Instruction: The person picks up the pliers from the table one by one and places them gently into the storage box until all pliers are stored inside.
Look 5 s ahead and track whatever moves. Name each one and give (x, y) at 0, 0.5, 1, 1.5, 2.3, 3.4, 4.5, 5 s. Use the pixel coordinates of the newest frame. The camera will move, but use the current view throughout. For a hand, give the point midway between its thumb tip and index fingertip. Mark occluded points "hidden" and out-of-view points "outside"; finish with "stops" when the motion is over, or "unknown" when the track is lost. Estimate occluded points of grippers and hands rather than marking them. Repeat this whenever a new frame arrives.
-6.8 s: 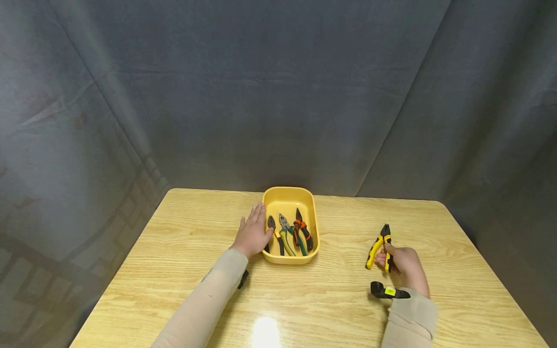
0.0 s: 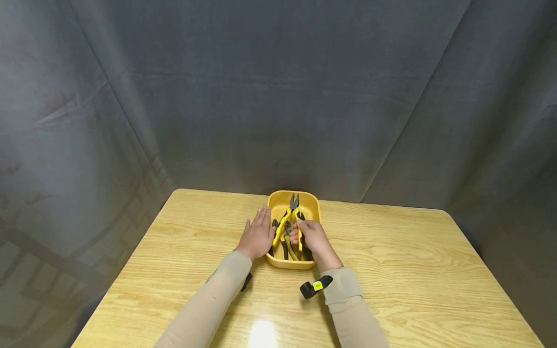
large yellow and black pliers: hidden (288, 218) (284, 221) (281, 225) (280, 226) stops

